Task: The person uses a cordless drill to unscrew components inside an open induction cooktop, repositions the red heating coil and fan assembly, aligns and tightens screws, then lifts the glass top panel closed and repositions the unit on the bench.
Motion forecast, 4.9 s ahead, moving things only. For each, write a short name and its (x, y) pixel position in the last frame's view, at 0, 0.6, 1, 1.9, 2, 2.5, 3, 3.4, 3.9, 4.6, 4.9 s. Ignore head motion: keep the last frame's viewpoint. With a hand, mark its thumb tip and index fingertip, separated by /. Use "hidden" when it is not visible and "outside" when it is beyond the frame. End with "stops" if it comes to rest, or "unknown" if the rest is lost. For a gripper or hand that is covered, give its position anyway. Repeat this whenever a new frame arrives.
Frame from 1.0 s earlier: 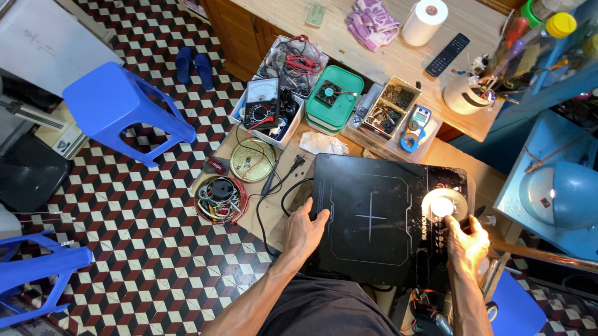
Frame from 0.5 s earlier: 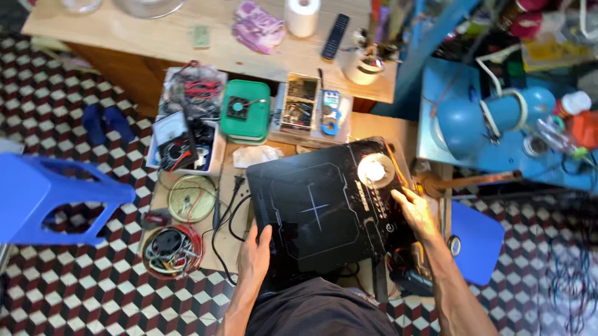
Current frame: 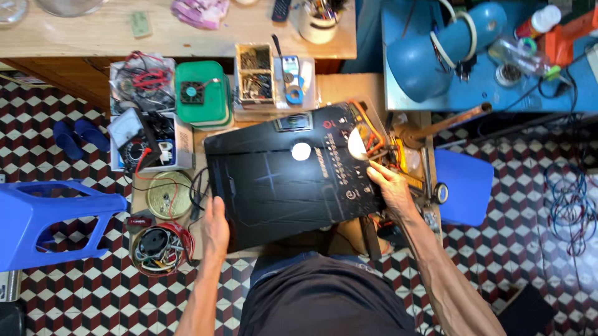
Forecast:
black glass cooktop top panel: (292, 177) (296, 179) (299, 164) (298, 129) (299, 129) (299, 141) (298, 138) (315, 111) (295, 133) (294, 141) (290, 148)
left hand: (217, 199)/(214, 193) (225, 206)/(217, 201) (275, 250)/(277, 248) (306, 194)/(303, 193) (274, 209)/(279, 211) (231, 182)/(223, 184) (220, 176)/(217, 170) (230, 129)/(243, 125) (208, 172)/(210, 156) (206, 183)/(211, 169) (201, 189)/(209, 179)
right hand: (370, 172)/(368, 163) (372, 180)/(367, 170) (372, 160)/(370, 153) (364, 121)/(358, 119) (363, 122)/(357, 121) (362, 125)/(361, 123) (379, 117)/(380, 124) (389, 106)/(387, 116) (375, 129)/(368, 126) (378, 135)/(363, 130) (380, 144)/(355, 131)

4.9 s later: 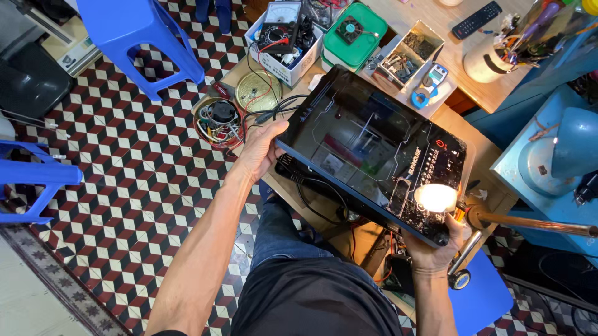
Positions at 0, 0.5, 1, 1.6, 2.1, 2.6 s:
black glass cooktop top panel: (376, 154) (372, 154) (370, 157) (384, 155) (393, 152) (389, 158)
black cooktop base with red coil: (313, 182) (313, 182) (321, 189) (330, 197) (323, 170) (316, 178)
left hand: (284, 123)/(294, 122) (284, 143)/(290, 139) (291, 157)/(297, 153) (322, 200)/(323, 185) (334, 191)/(336, 186) (291, 188)/(300, 183)
right hand: (451, 216)/(435, 189) (452, 221)/(433, 189) (409, 228)/(389, 197) (389, 205)/(393, 188) (403, 204)/(409, 191) (397, 208)/(400, 194)

